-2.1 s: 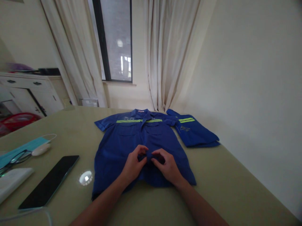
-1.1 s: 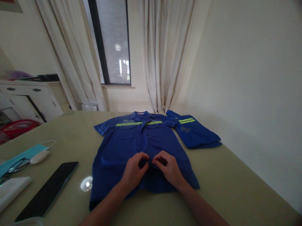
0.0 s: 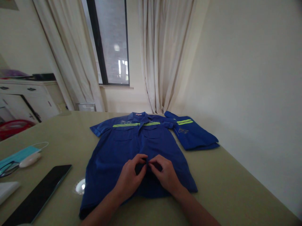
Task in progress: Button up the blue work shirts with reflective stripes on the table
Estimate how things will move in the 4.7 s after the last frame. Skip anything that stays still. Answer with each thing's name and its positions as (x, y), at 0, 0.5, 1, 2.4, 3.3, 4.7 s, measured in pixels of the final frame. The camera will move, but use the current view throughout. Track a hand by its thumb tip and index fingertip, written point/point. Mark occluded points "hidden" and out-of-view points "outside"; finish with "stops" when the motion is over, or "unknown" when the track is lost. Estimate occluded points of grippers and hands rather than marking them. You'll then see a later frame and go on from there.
left hand: (145, 166)/(147, 157) (146, 160)/(145, 156) (147, 161)/(147, 158) (146, 161)/(144, 158) (145, 187)/(149, 162) (142, 169)/(144, 169)
right hand: (150, 164)/(148, 165) (149, 166)/(149, 166) (149, 166)/(146, 165) (145, 169)/(148, 167) (150, 162)/(149, 161) (154, 160)/(149, 156)

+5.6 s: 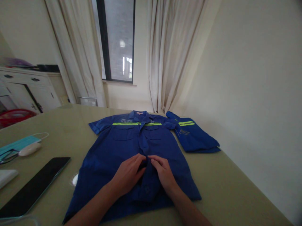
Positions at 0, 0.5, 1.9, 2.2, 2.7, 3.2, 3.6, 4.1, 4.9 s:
left hand: (143, 168)/(147, 163) (145, 170)/(153, 170) (138, 166)/(145, 166) (139, 162)/(143, 163) (139, 168)/(143, 168) (142, 166)/(144, 167) (142, 166)/(146, 167) (143, 166)/(146, 167) (143, 164)/(145, 164)
right hand: (151, 159)/(146, 158) (150, 167)/(145, 160) (141, 168)/(145, 164) (147, 170)/(144, 168) (150, 160)/(148, 164) (148, 165)/(146, 166) (149, 165)/(146, 167) (150, 165)/(146, 164) (149, 163)/(146, 163)

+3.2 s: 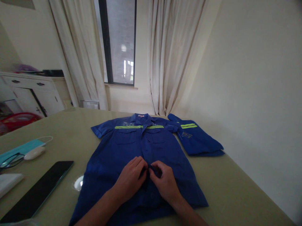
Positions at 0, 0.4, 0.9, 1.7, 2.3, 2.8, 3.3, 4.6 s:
left hand: (144, 170)/(147, 171) (145, 170)/(149, 172) (145, 170)/(149, 172) (146, 168)/(148, 168) (149, 167)/(146, 164) (147, 166)/(148, 163) (150, 165)/(147, 163) (145, 163)/(147, 161)

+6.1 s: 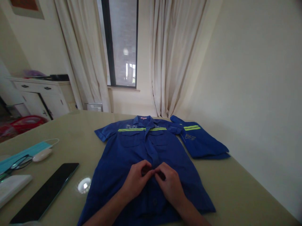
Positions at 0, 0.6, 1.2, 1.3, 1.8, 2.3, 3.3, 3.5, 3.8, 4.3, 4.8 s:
blue work shirt with reflective stripes: (145, 151) (145, 151) (145, 151) (145, 151) (145, 156) (141, 170) (146, 159) stops
left hand: (155, 169)/(153, 171) (152, 172)/(150, 167) (150, 172)/(153, 161) (150, 172)/(156, 164) (137, 172)/(140, 164) outside (139, 162)/(145, 154) (141, 163)/(148, 158) (145, 163)/(147, 164) stops
right hand: (157, 172)/(155, 175) (154, 172)/(152, 174) (153, 168)/(154, 171) (153, 166)/(154, 170) (168, 169)/(166, 162) outside (150, 169)/(148, 161) (156, 163)/(153, 158) (155, 160)/(154, 155) (151, 162)/(150, 160) (151, 162)/(149, 161)

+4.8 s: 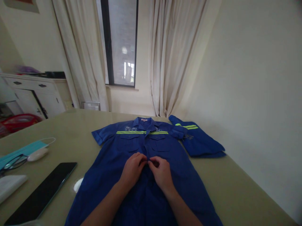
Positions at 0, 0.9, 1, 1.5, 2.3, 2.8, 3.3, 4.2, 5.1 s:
blue work shirt with reflective stripes: (145, 160) (145, 158) (145, 158) (145, 159) (146, 159) (146, 160) (146, 161) (146, 178) (149, 175)
left hand: (145, 160)/(147, 162) (144, 162)/(148, 161) (145, 163)/(148, 163) (145, 161)/(151, 158) (147, 158)/(148, 158) (146, 161)/(151, 161) (136, 154)/(137, 147) (138, 182)/(142, 171) (146, 160)/(147, 163)
right hand: (149, 161)/(147, 160) (151, 163)/(148, 162) (151, 163)/(147, 162) (150, 158)/(147, 160) (150, 160)/(148, 161) (150, 158)/(150, 160) (160, 157)/(161, 148) (151, 162)/(149, 158) (155, 155)/(153, 157)

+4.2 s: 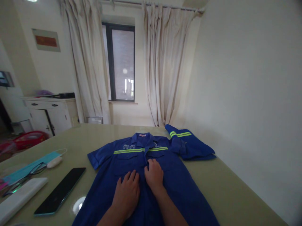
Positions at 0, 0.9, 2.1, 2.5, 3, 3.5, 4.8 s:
left hand: (137, 183)/(140, 174) (144, 164)/(145, 166) (144, 163)/(146, 165) (143, 164)/(146, 166) (144, 164)/(147, 166) (142, 163)/(146, 166) (145, 163)/(146, 166)
right hand: (148, 165)/(147, 162) (151, 158)/(150, 160) (149, 164)/(145, 162) (148, 165)/(146, 162) (149, 165)/(146, 163) (147, 160)/(143, 163) (149, 165)/(146, 165)

